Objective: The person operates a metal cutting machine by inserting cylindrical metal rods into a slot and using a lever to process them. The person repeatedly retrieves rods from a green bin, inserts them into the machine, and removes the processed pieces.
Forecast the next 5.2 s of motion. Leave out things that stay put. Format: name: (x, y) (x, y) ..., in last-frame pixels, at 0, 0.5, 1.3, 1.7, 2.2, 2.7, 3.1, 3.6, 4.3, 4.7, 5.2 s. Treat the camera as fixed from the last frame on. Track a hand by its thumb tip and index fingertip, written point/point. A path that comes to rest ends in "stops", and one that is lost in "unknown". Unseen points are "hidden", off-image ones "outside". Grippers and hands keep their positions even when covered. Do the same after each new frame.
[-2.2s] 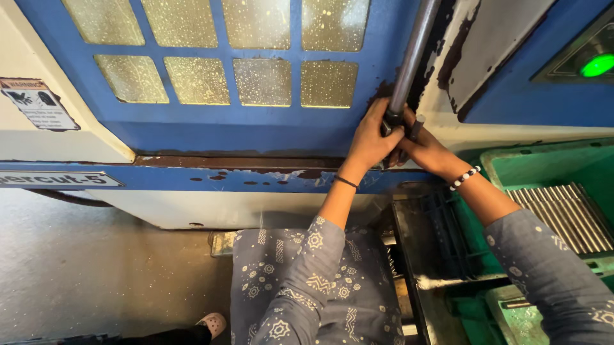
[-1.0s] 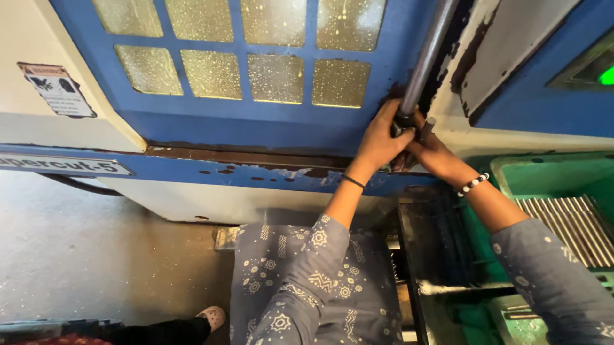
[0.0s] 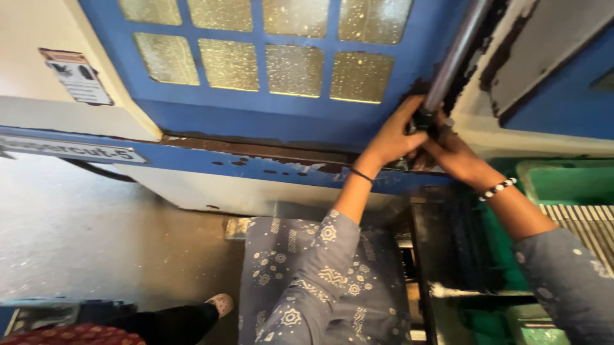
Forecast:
right hand: (422, 140)/(430, 104) (423, 142)/(424, 113) (423, 141)/(422, 113) (430, 142)/(428, 123) (427, 142)/(425, 118) (422, 139)/(421, 120) (424, 139)/(422, 117) (428, 140)/(424, 119) (426, 139)/(419, 138) (424, 141)/(418, 146) (427, 141)/(419, 145)

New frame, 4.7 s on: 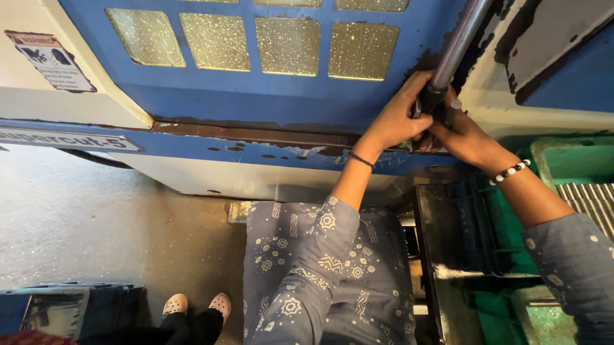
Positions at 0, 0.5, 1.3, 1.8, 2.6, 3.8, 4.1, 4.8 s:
plain steel rod: (452, 111) (449, 108) (444, 111) (445, 114) (446, 118) (446, 123) (443, 126) (438, 124)
right hand: (427, 121)/(421, 127) (430, 122)/(422, 125) (425, 127)/(420, 120) (425, 128)/(441, 75) (426, 131)/(438, 77) (432, 135)/(439, 81) stops

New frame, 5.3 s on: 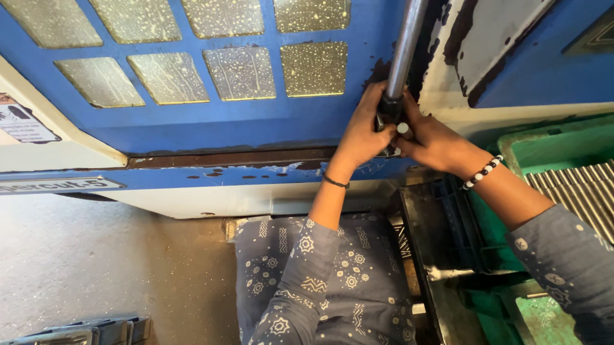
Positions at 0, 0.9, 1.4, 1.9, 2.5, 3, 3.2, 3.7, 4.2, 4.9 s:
blue sliding machine door with windows and bar handle: (240, 74) (240, 74) (241, 74) (239, 75) (239, 74) (241, 74) (241, 75) (238, 75) (240, 72) (120, 85)
plain steel rod: (403, 129) (413, 126) (426, 120) (421, 117) (414, 122) (415, 121) (412, 125) (414, 122) (432, 111) (414, 112)
left hand: (391, 125)/(395, 83) (391, 125)/(395, 85) (394, 124)/(395, 85) (393, 123)/(394, 85) (397, 126)/(395, 83) (395, 128)/(394, 84) (394, 128)/(395, 85) (391, 120)/(395, 87) (390, 120)/(398, 92) (287, 109)/(282, 101)
right hand: (397, 143)/(402, 81) (401, 139)/(400, 89) (410, 133)/(397, 88) (406, 130)/(398, 87) (400, 135)/(401, 91) (400, 136)/(401, 89) (404, 138)/(403, 88) (399, 139)/(397, 90) (408, 130)/(400, 93) (408, 126)/(401, 123)

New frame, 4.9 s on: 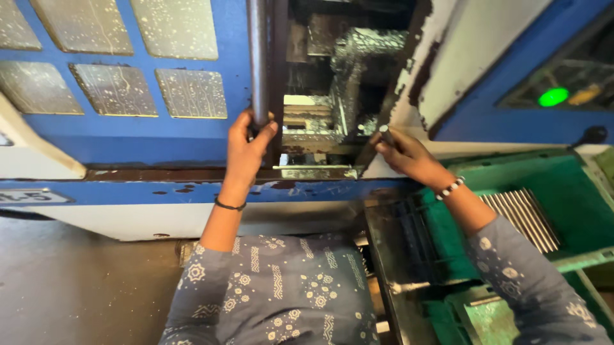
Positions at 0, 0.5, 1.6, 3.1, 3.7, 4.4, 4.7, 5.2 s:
blue sliding machine door with windows and bar handle: (115, 90) (33, 90) outside outside (42, 81) (184, 74) (237, 83) (268, 103)
plain steel rod: (387, 135) (331, 116) (231, 23) (199, 44) (184, 43) hidden hidden hidden
machined steel rod: hidden hidden (226, 40) hidden (259, 95) (582, 169) (536, 171) (412, 167)
left hand: (275, 126)/(271, 119) (151, 114)/(133, 109) (125, 107)/(106, 107) (134, 111)/(117, 112) (144, 108)/(118, 105) (260, 121)/(245, 110) (333, 128)/(313, 107) (345, 159)/(335, 145)
right hand: (381, 148)/(374, 146) (327, 130)/(333, 129) (273, 17)/(246, 26) (218, 48)/(225, 42) (250, 86)/(242, 67) (575, 148)/outside (526, 143)/(535, 116) (413, 179)/(404, 173)

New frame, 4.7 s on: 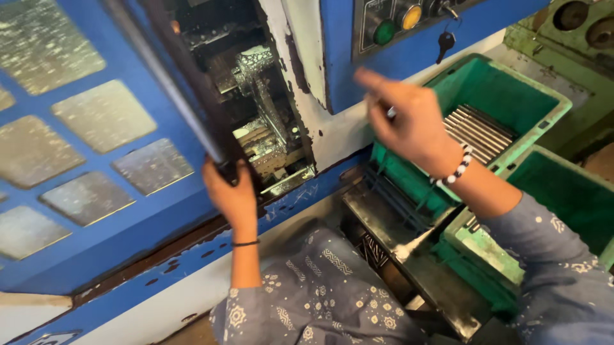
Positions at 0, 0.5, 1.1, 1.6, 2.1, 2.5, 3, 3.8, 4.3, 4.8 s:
blue sliding machine door with windows and bar handle: (91, 187) (153, 218) stops
machined steel rod: (391, 114) (320, 156) (359, 199) (312, 189) (306, 172) (295, 186) (297, 211) (312, 220) (311, 216) (315, 222)
small slotted metal gauge: hidden hidden (309, 233) (326, 229) (310, 218) (284, 219) (288, 222) (293, 230) (293, 228) (295, 233)
left hand: (241, 159)/(211, 152) (273, 176)/(258, 169) (309, 226)/(305, 219) (324, 217)/(328, 214) (323, 211)/(317, 206) (299, 214)/(270, 202) (308, 227)/(279, 199) (316, 234)/(286, 201) (317, 234)/(286, 201) (324, 236)/(290, 200)
right hand: (372, 96)/(360, 73) (326, 165)/(318, 164) (334, 194)/(309, 191) (299, 165)/(287, 166) (301, 175)/(291, 172) (299, 189)/(306, 193) (302, 208)/(305, 216) (315, 215)/(308, 222) (315, 212)/(314, 223) (319, 218)/(322, 224)

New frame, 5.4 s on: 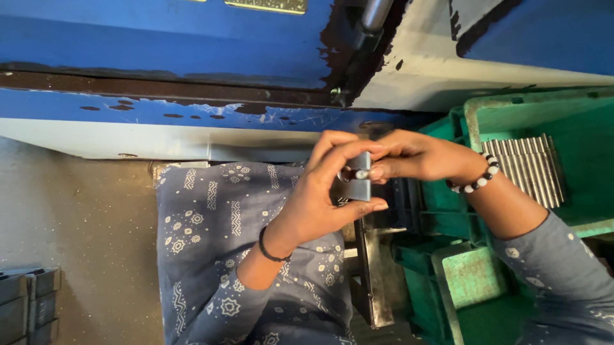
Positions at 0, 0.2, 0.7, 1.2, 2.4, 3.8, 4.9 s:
machined steel rod: (361, 174) (359, 179) (388, 110) (562, 130) hidden (494, 246) hidden
small slotted metal gauge: (357, 182) (353, 187) (308, 166) (260, 183) (235, 181) (244, 199) (312, 205)
left hand: (382, 208)/(377, 147) (386, 211)/(381, 151) (328, 175)/(321, 142) (263, 160)/(278, 167) (228, 159)/(237, 168) (246, 178)/(252, 176) (318, 204)/(325, 198)
right hand: (374, 174)/(371, 179) (373, 178)/(365, 179) (398, 112)/(386, 128) (544, 140)/(542, 125) outside (505, 227)/(498, 241) (509, 258)/(507, 265)

